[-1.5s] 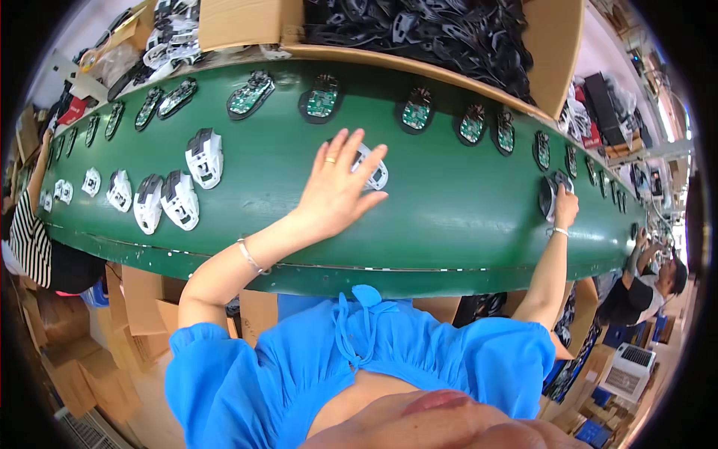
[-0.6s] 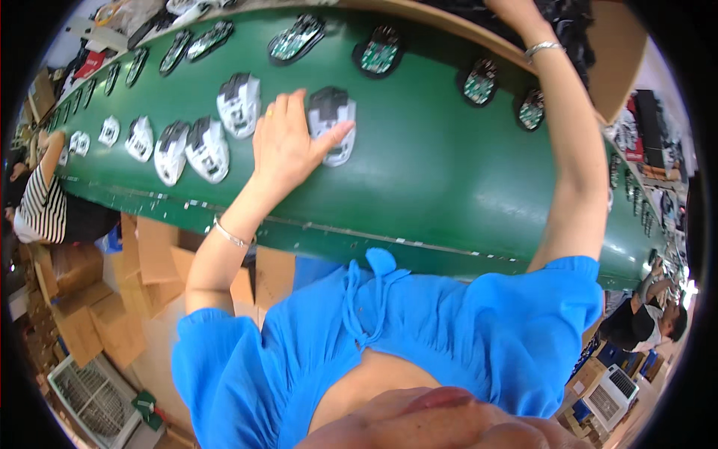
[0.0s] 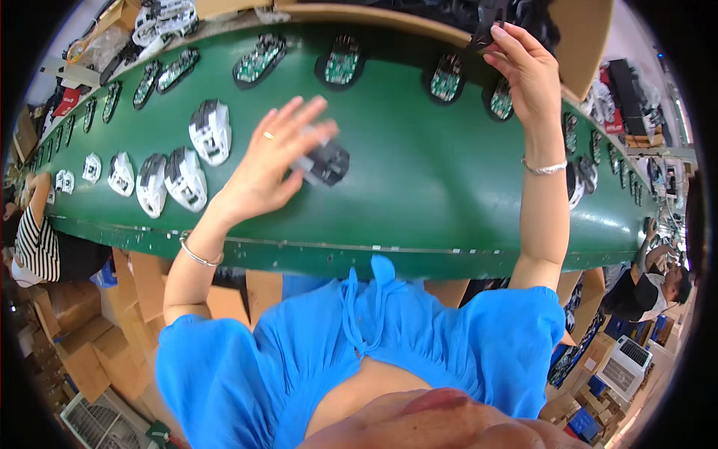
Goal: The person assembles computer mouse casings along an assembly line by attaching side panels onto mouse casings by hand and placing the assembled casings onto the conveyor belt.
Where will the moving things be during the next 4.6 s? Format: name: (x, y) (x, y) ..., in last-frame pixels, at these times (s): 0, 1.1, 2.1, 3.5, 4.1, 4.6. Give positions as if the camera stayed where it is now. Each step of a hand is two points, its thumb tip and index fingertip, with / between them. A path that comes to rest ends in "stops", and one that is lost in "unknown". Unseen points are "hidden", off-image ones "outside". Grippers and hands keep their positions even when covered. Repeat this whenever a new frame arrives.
white mouse casing with black buttons: (320, 161) (324, 141) (322, 146) (297, 141) (294, 135) (296, 135)
black slotted side panel: (488, 25) (430, 140) (338, 129) (314, 127) (311, 131) (319, 136)
left hand: (291, 163)/(319, 138) (329, 159)/(314, 115) (290, 124)/(319, 122) (314, 165)/(297, 119) (319, 178)/(282, 114) (330, 159)/(267, 107)
right hand: (498, 31)/(494, 25) (431, 140)/(435, 135) (340, 117)/(353, 118) (314, 121)/(330, 124) (305, 132)/(307, 116) (320, 69)/(297, 100)

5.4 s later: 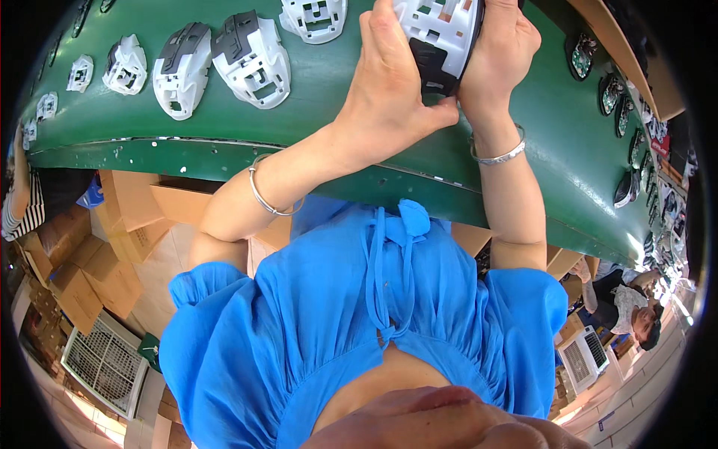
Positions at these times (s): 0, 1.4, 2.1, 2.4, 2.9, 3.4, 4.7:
white mouse casing with black buttons: (439, 36) (431, 47) (384, 29) (398, 37) (378, 50) (379, 49) (369, 41)
black slotted side panel: (471, 43) (433, 66) (357, 46) (392, 55) (340, 83) (342, 61) (334, 46)
left hand: (448, 89)/outside (461, 95)/(440, 19) (352, 3)/outside (401, 39)/outside (310, 9)/(423, 1) outside/(421, 16) (340, 6)/(402, 19)
right hand: outside (404, 110)/(426, 97) (579, 50)/(589, 41) (613, 20)/(619, 23) unknown

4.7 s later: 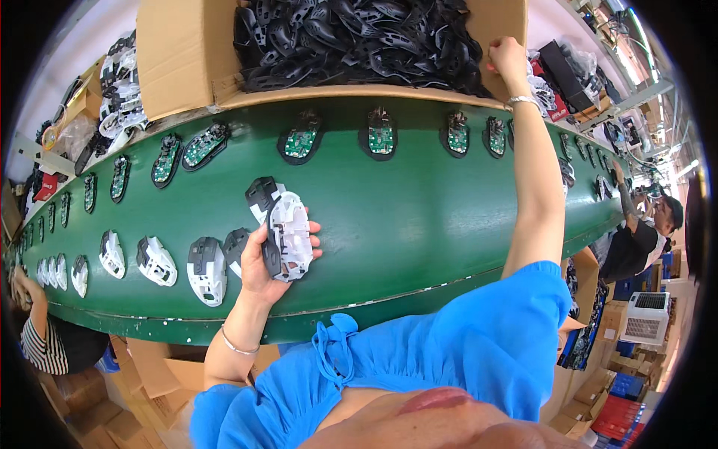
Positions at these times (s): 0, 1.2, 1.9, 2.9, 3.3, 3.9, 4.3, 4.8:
white mouse casing with black buttons: (288, 236) (281, 248) (279, 246) (300, 252) (327, 249) (299, 226) (294, 233) (284, 235)
black slotted side panel: (270, 247) (264, 257) (261, 264) (307, 259) hidden hidden hidden hidden
black curved side panel: hidden hidden (387, 149) (375, 205) (362, 238) (338, 235) (315, 233) (314, 241)
left hand: (262, 222)/(303, 209) (254, 234)/(298, 220) (247, 231)/(293, 206) (293, 259)/(302, 216) (306, 270)/(347, 274) (281, 224)/(287, 205) (280, 233)/(273, 204) (310, 268)/(265, 210)
right hand: (492, 48)/(491, 46) (476, 88)/(466, 78) (396, 143)/(397, 146) (382, 216)/(375, 205) (376, 221)/(340, 212) (348, 217)/(322, 209) (323, 230)/(324, 231) (314, 243)/(315, 223)

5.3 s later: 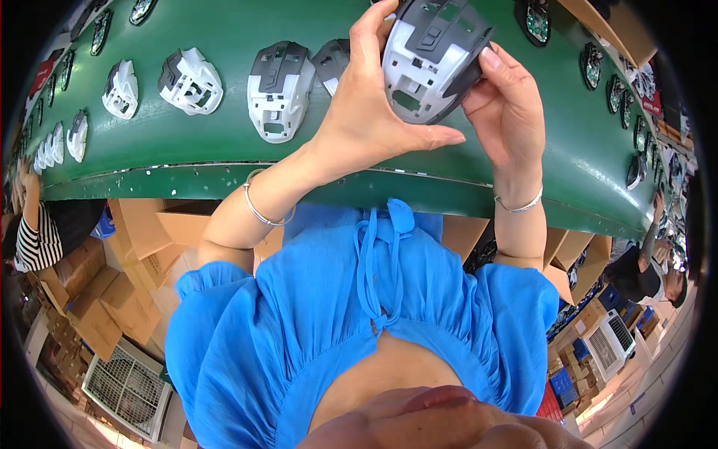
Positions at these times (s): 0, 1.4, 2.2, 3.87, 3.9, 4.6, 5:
white mouse casing with black buttons: (432, 58) (430, 61) (589, 129) (625, 158) stops
white mouse casing with black buttons: hidden hidden (424, 31) (406, 28) (402, 29) (335, 38) (317, 56)
left hand: (448, 125)/outside (445, 117)/(407, 13) (411, 134)/(441, 79) (423, 89)/(433, 63) (415, 87)/(424, 63) (345, 56)/(298, 9) (280, 58)/(329, 16)
right hand: (488, 53)/(461, 41) (499, 31)/(462, 24) (610, 115)/(599, 121) unknown

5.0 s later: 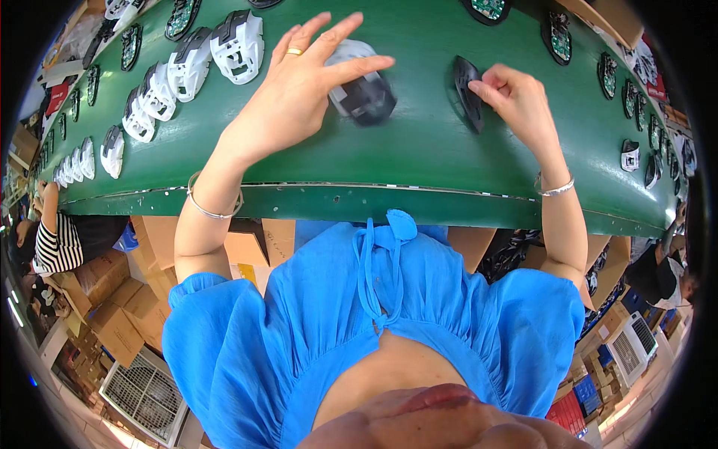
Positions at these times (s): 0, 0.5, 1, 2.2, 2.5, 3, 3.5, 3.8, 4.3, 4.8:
white mouse casing with black buttons: (360, 83) (371, 76) (352, 64) (339, 69) (343, 60) (332, 56) (340, 52) (346, 59) (347, 53) (341, 64)
black slotted side panel: (467, 93) (426, 66) (400, 47) (350, 58) (369, 57) (354, 53) (365, 52) (371, 58) (374, 55) (362, 57)
left hand: (326, 84)/(370, 46) (391, 104)/(338, 68) (337, 44)/(348, 36) (364, 89)/(346, 44) (377, 106)/(339, 37) (366, 101)/(325, 37) (370, 99)/(340, 44) (372, 103)/(344, 60) (375, 90)/(295, 14) (365, 102)/(284, 32)
right hand: (479, 86)/(490, 81) (432, 54)/(433, 66) (415, 45)/(417, 54) (359, 59)/(383, 70) (371, 78)/(402, 85) (357, 74)/(388, 82) (353, 66)/(352, 43) (359, 65)/(359, 50) outside/(348, 15) outside/(332, 13)

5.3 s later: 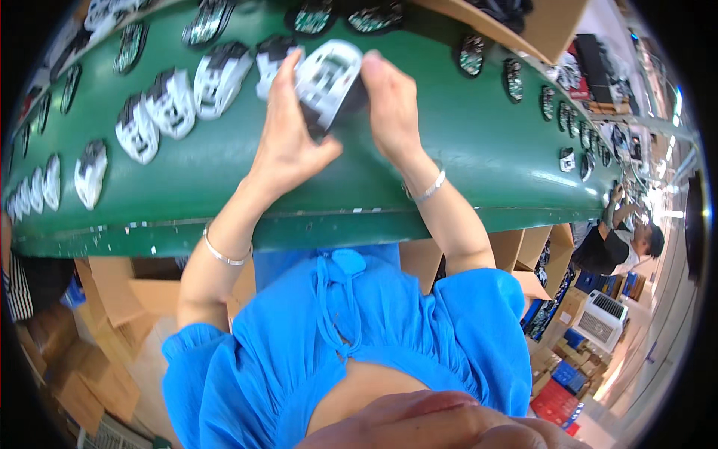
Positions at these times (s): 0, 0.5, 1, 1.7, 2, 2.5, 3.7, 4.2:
white mouse casing with black buttons: (328, 84) (316, 129) (309, 120) (322, 110) (319, 109) (332, 110) (329, 110) (342, 92)
black curved side panel: hidden hidden hidden (345, 98) (344, 103) (354, 111) (353, 112) (369, 102)
left hand: (329, 131)/(301, 54) (295, 96)/(335, 94) (285, 94)/(324, 88) (290, 78)/(311, 73) (322, 94)/(303, 78) (337, 103)/(306, 70) (347, 131)/(298, 69) (362, 136)/(316, 67)
right hand: (367, 62)/(353, 84) (392, 144)/(403, 114) (492, 6)/(497, 3) (357, 88)/(349, 91) (353, 95)/(359, 107) (357, 93)/(350, 87) (366, 80)/(344, 72) (389, 80)/(370, 68)

